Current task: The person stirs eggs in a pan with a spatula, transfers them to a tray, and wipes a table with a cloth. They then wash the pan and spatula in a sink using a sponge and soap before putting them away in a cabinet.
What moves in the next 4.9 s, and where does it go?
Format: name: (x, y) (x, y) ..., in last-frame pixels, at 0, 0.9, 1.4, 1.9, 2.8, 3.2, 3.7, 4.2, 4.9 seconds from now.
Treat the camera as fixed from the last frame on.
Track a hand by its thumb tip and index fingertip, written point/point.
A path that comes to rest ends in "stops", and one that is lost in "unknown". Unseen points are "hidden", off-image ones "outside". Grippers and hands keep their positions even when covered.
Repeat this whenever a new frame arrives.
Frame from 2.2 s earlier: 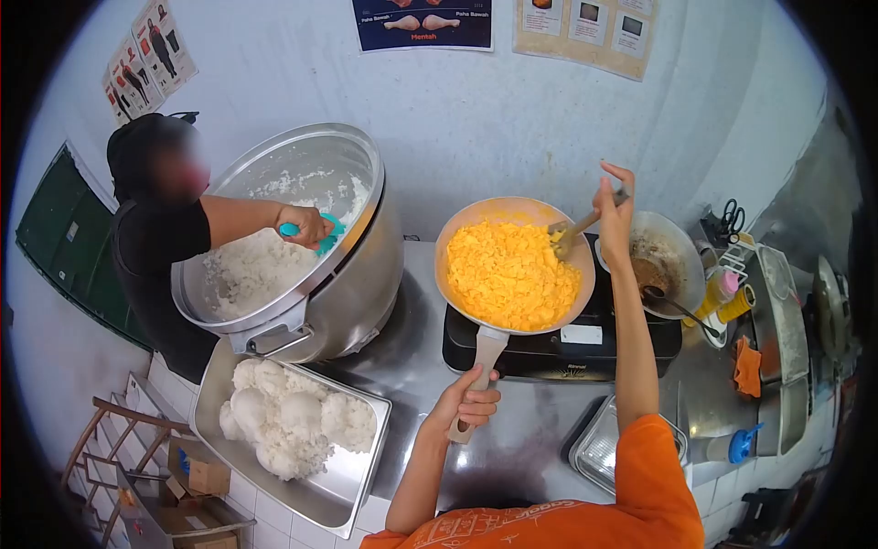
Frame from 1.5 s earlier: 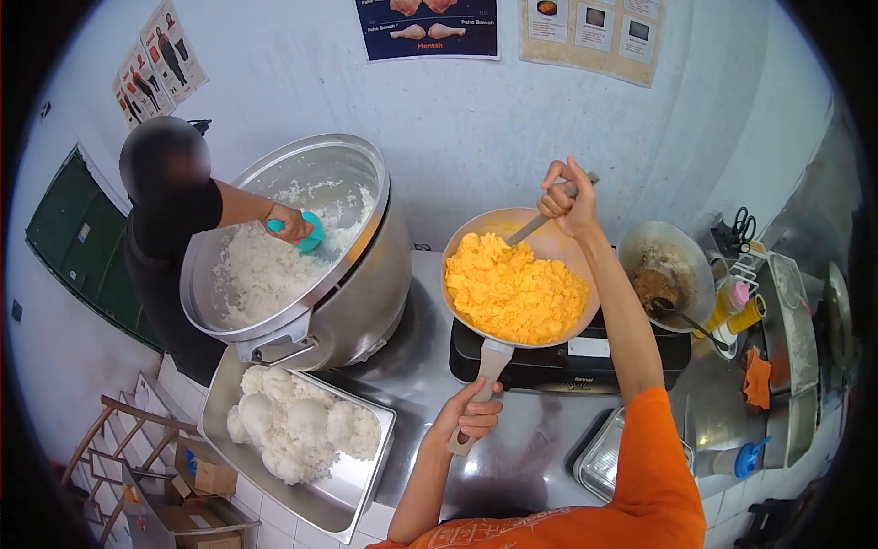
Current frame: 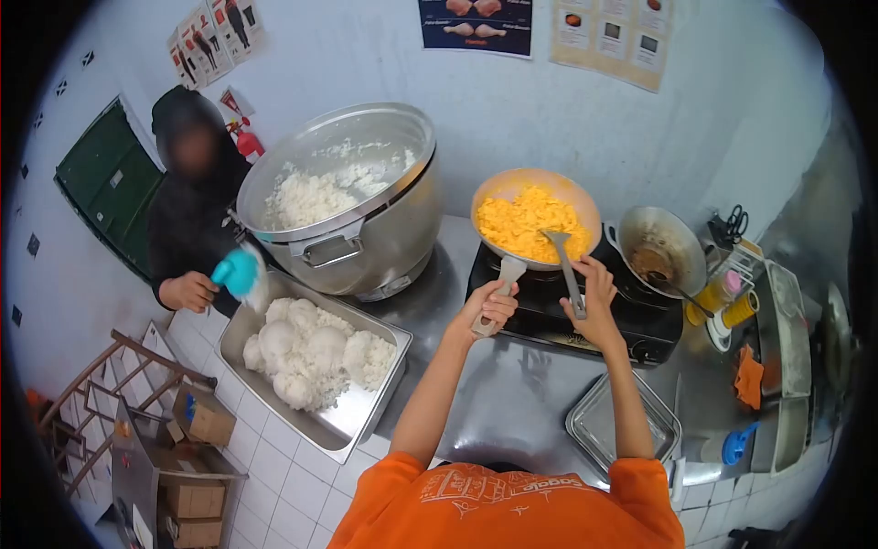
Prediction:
red and clear plastic food bag: hidden outside outside outside hidden hidden (131, 525) stops
blue cloth: hidden (123, 511) (123, 511) (123, 511) (123, 511) (123, 511) (123, 511) (123, 510) (142, 535)
left hand: (502, 279)/(513, 285) (292, 519)/(330, 509) outside unknown
right hand: (569, 305)/(576, 262) (256, 504)/(246, 489) (150, 488)/(142, 479) (133, 514)/(128, 509) (125, 519)/(120, 511) (137, 528)/(133, 519) (136, 525)/(135, 518) (147, 526)/(147, 520) (156, 530)/(150, 524)

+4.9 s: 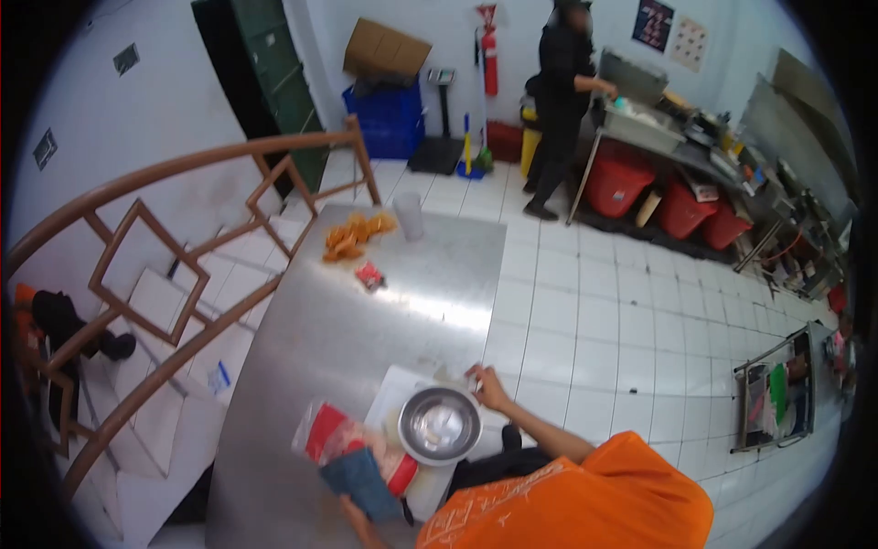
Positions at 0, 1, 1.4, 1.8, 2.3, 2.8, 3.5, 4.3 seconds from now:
stainless steel bowl: (439, 424) (529, 360) (539, 307) (570, 249) (666, 207) (734, 187) (781, 210) (770, 198)
red and clear plastic food bag: (354, 442) (454, 341) (471, 301) (515, 231) (629, 172) (718, 154) (767, 188) (754, 177)
white cutting board: (412, 436) (487, 362) (499, 318) (528, 262) (639, 209) (722, 189) (771, 219) (757, 202)
blue cloth: (361, 482) hidden hidden hidden (602, 197) (702, 166) (762, 193) (750, 189)
right hand: (470, 390)/(467, 372) (540, 338)/(544, 335) (538, 286)/(539, 287) (568, 240)/(570, 242) (675, 209)/(676, 212) (743, 209)/(743, 209) (786, 231)/(786, 232) (773, 210)/(773, 210)

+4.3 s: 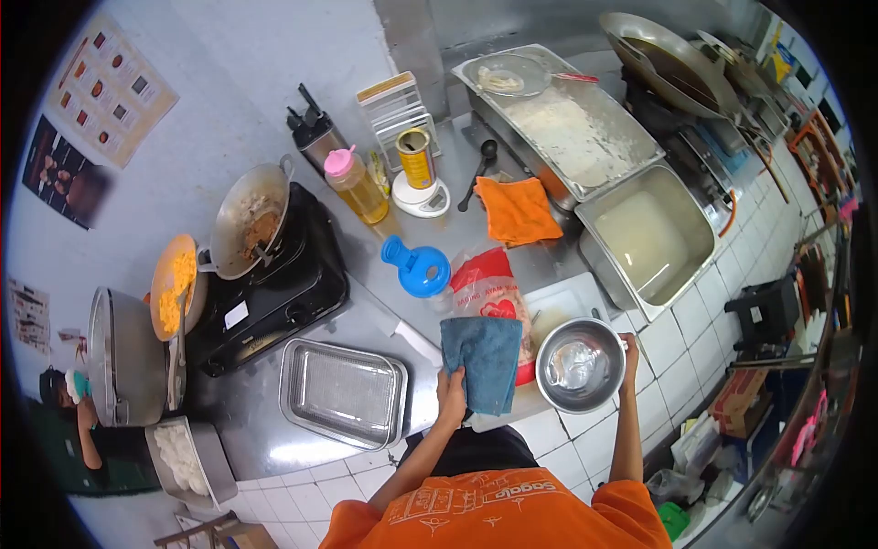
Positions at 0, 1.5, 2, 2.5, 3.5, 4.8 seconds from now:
blue cloth: (480, 362) outside outside outside hidden outside
left hand: (459, 368)/(459, 363) outside outside outside outside outside
right hand: (611, 344)/(613, 337) outside outside outside unknown

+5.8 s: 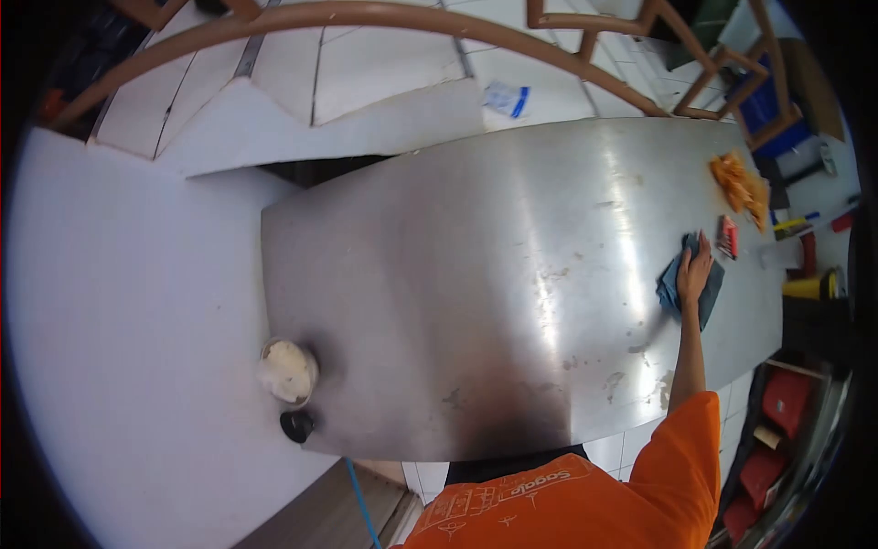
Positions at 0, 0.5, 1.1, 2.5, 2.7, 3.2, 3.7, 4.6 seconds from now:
blue cloth: (690, 281) (371, 327) (342, 473) hidden hidden hidden hidden hidden
left hand: (428, 456)/(433, 453) (409, 502)/(415, 497) (403, 469)/(401, 460) unknown
right hand: (689, 251)/(703, 235) (360, 308)/(350, 286) (379, 485)/(381, 462) unknown

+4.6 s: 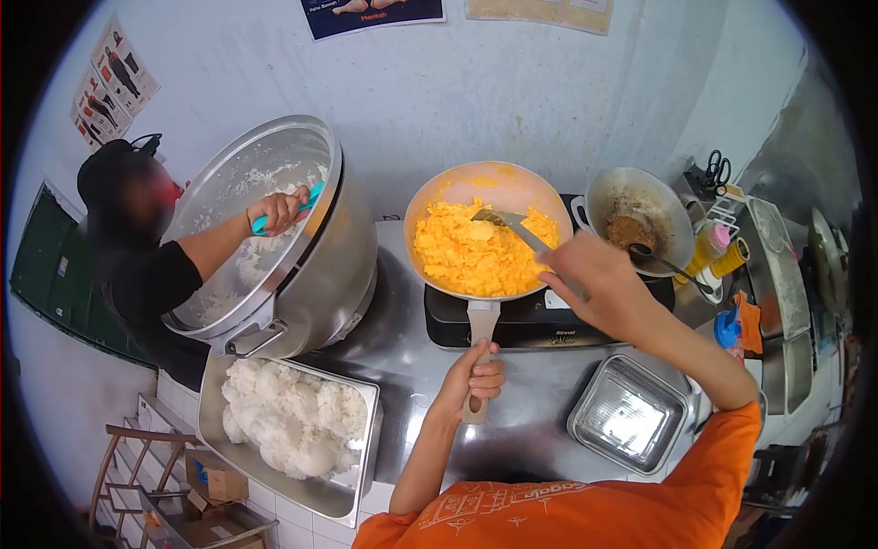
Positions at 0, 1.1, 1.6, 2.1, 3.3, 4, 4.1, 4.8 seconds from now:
gray slotted spatula: (531, 240) (501, 230) (550, 180) (567, 214) (557, 200) (534, 212) (514, 228) (491, 213)
right hand: (562, 279)/(553, 265) (530, 212)/(502, 209) (536, 115)/(517, 122) (578, 161)/(561, 162) (626, 170)/(628, 160) (559, 182)/(546, 192) (534, 204)/(521, 213) (506, 172)/(491, 184)

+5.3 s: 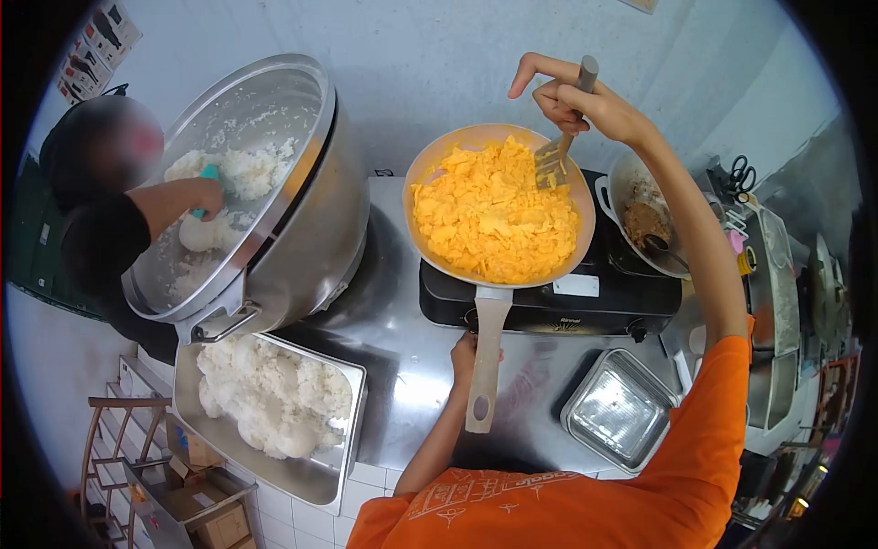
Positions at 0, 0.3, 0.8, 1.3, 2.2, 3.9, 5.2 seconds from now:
gray slotted spatula: (567, 137) (576, 115) (603, 185) (565, 231) (554, 231) (528, 165) (598, 222)
left hand: (485, 332)/(491, 336) (481, 341)/(474, 334) (497, 333)/(526, 341) stops
right hand: (553, 100)/(522, 98) (551, 76)/(533, 89) (615, 120)/(590, 127) (595, 185)/(589, 177) (593, 205)/(577, 207) (570, 141)/(557, 138) (638, 196)/(647, 187)

